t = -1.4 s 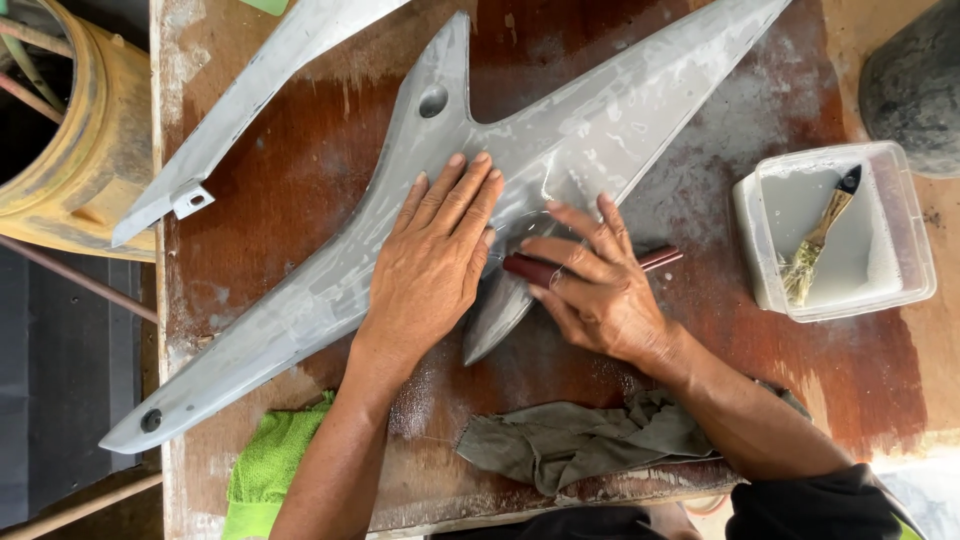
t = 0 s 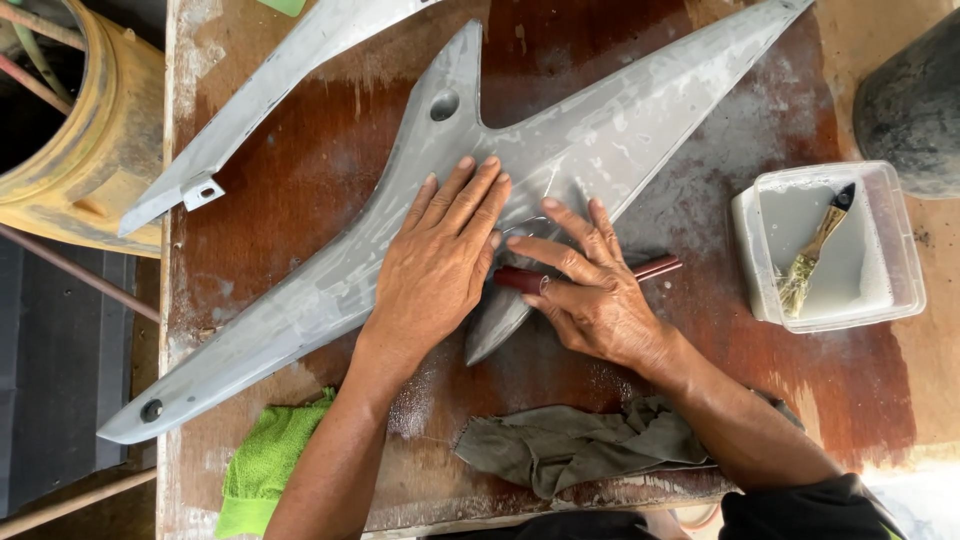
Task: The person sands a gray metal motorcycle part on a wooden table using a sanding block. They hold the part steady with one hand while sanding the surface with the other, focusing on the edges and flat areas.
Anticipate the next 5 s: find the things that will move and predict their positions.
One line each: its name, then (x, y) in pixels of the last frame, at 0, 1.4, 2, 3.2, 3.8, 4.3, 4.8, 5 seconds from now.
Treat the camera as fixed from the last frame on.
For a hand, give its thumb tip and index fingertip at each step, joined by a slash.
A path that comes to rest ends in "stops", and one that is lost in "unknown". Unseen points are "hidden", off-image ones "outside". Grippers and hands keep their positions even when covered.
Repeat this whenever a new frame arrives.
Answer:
maroon sandpaper roll block: (526, 282) (564, 249) (529, 296) (528, 303) (500, 348) (508, 330) (499, 351) (513, 324)
right hand: (526, 297)/(537, 303) (553, 262)/(577, 287) (522, 304)/(520, 311) (526, 313)/(535, 324) (498, 356)/(479, 349) (507, 340)/(501, 335) (499, 360)/(482, 357) (507, 332)/(501, 329)

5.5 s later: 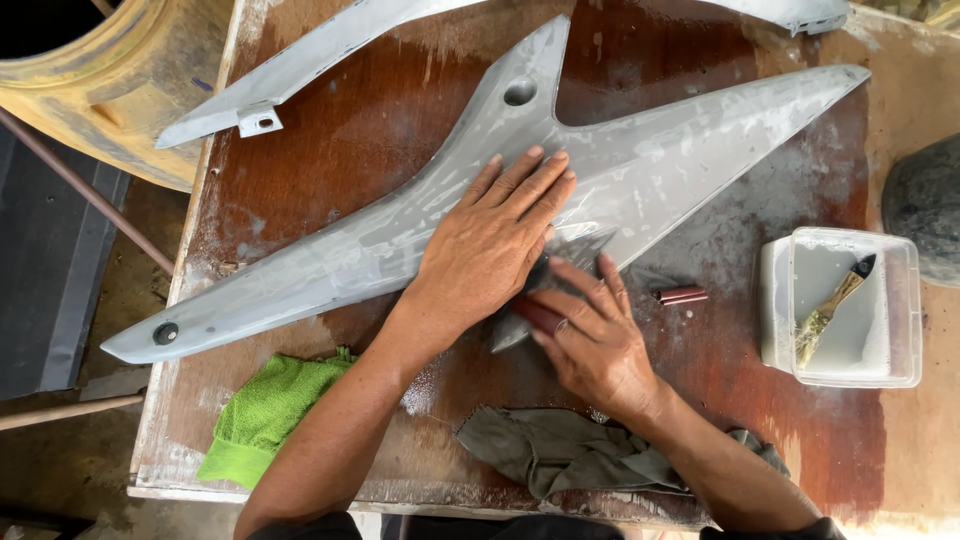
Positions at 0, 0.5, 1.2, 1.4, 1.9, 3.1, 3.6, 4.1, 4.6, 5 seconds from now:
maroon sandpaper roll block: (542, 315) (530, 333) (524, 342) (549, 307) (531, 333) (541, 316) (592, 268) (566, 300) (575, 282) (579, 272)
right hand: (534, 326)/(527, 316) (528, 342)/(513, 331) (523, 353)/(506, 338) (544, 317)/(549, 323) (524, 342)/(516, 340) (535, 326)/(528, 320) (577, 277)/(575, 284) (553, 312)/(548, 292) (566, 289)/(563, 279) (570, 279)/(570, 272)

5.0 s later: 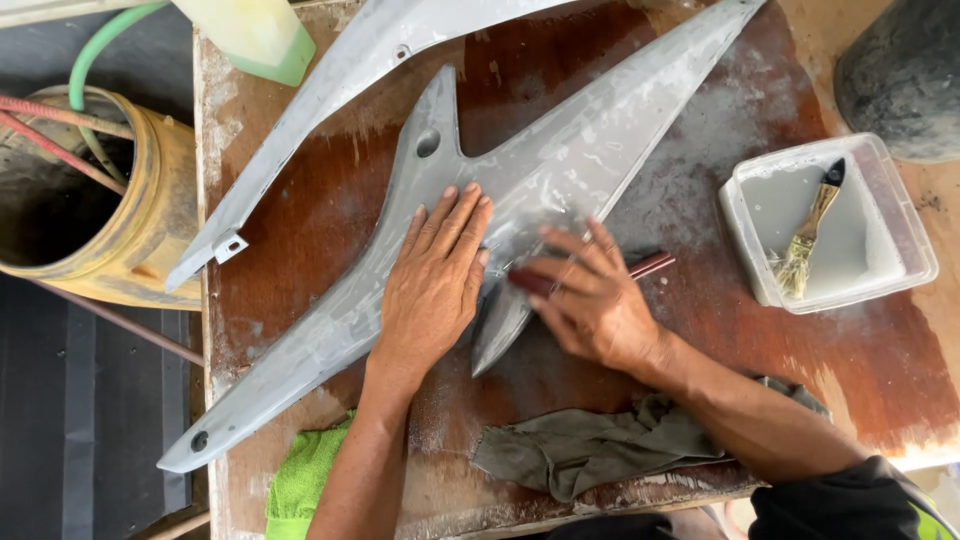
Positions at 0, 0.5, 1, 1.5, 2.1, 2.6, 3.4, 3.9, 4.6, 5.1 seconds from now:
maroon sandpaper roll block: (535, 283) (534, 277) (520, 315) (550, 267) (545, 275) (533, 286) (528, 288) (521, 305) (510, 313) (498, 340)
right hand: (527, 294)/(529, 286) (526, 291)/(526, 282) (513, 324)/(505, 314) (541, 278)/(544, 277) (536, 284)/(530, 274) (526, 295)/(525, 290) (521, 300)/(524, 296) (514, 316)/(509, 303) (507, 327)/(503, 311) (494, 351)/(487, 336)

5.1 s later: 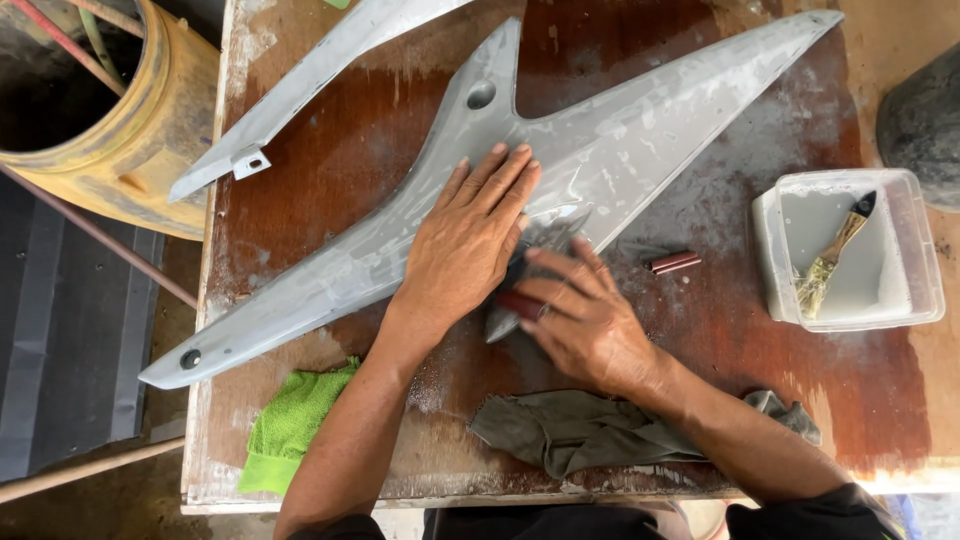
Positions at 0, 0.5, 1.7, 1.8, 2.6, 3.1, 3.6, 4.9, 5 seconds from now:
maroon sandpaper roll block: (523, 306) (506, 332) (513, 330) (525, 308) (527, 309) (508, 336) (517, 322) (540, 288) (553, 269)
right hand: (519, 317)/(513, 301) (502, 341)/(495, 330) (512, 339)/(496, 318) (523, 319)/(514, 302) (519, 320)/(515, 302) (504, 342)/(491, 327) (513, 331)/(503, 311) (533, 303)/(530, 283) (546, 283)/(545, 268)

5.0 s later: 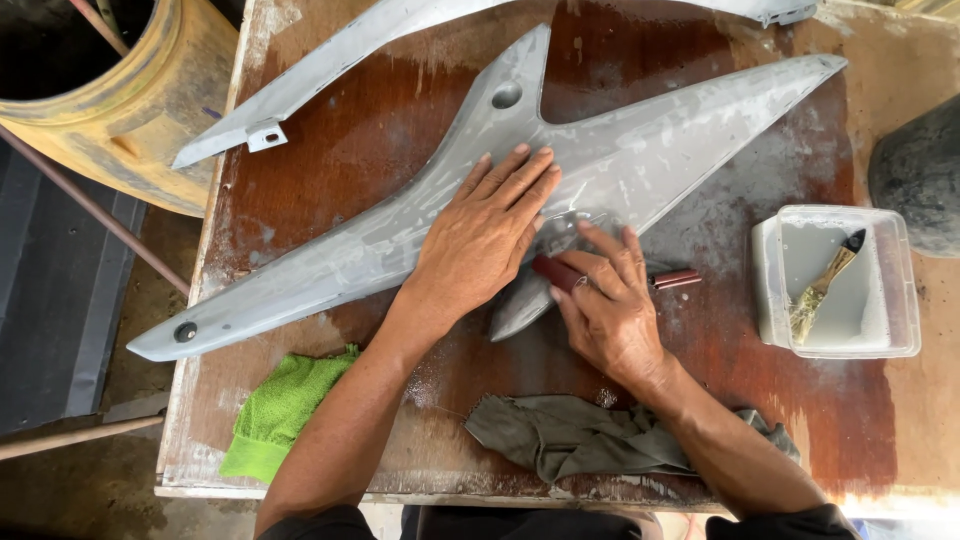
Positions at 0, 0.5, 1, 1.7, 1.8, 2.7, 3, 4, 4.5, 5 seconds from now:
gray pointed motorcycle side panel: (510, 179) (510, 180) (507, 181) (509, 179) (508, 179) (537, 194) (537, 200) (540, 191) (529, 185) (533, 180)
maroon sandpaper roll block: (559, 273) (548, 285) (540, 300) (552, 293) (549, 299) (618, 255) (612, 261) (569, 277) (540, 308) (570, 269)
left hand: (535, 220)/(554, 172) (536, 220)/(553, 172) (534, 220)/(552, 172) (536, 219)/(553, 170) (535, 218)/(554, 170) (539, 235)/(562, 199) (559, 315)/(560, 262) (522, 342)/(525, 304) (512, 336)/(513, 305) (510, 332)/(515, 298)
right hand: (553, 286)/(552, 271) (540, 296)/(542, 285) (530, 308)/(532, 298) (541, 302)/(534, 287) (540, 308)/(535, 292) (611, 269)/(606, 261) (606, 274)/(603, 270) (563, 315)/(566, 279) (552, 334)/(542, 313) (566, 301)/(569, 278)

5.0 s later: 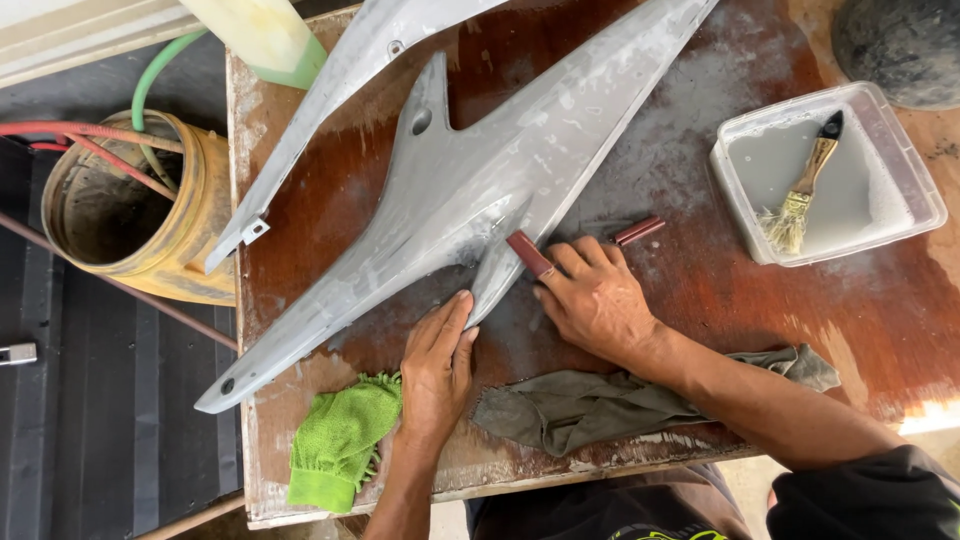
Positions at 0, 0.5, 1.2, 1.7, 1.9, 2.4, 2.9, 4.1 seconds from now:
gray pointed motorcycle side panel: (454, 191) (465, 144) stops
maroon sandpaper roll block: (531, 256) (529, 226) (512, 235) (488, 268) (500, 254) (495, 269) (508, 247) (514, 241)
left hand: (476, 328)/(471, 298) (477, 281)/(476, 250) (476, 267)/(471, 238) (473, 270)/(469, 242) (467, 271)/(462, 239) (464, 274)/(459, 242) (465, 273)/(462, 242) (462, 274)/(472, 248)
right hand: (536, 287)/(534, 265) (536, 258)/(525, 220) (515, 259)/(515, 240) (500, 286)/(505, 278) (502, 276)/(509, 265) (498, 282)/(507, 277) (505, 265)/(515, 261) (515, 255)/(526, 256)

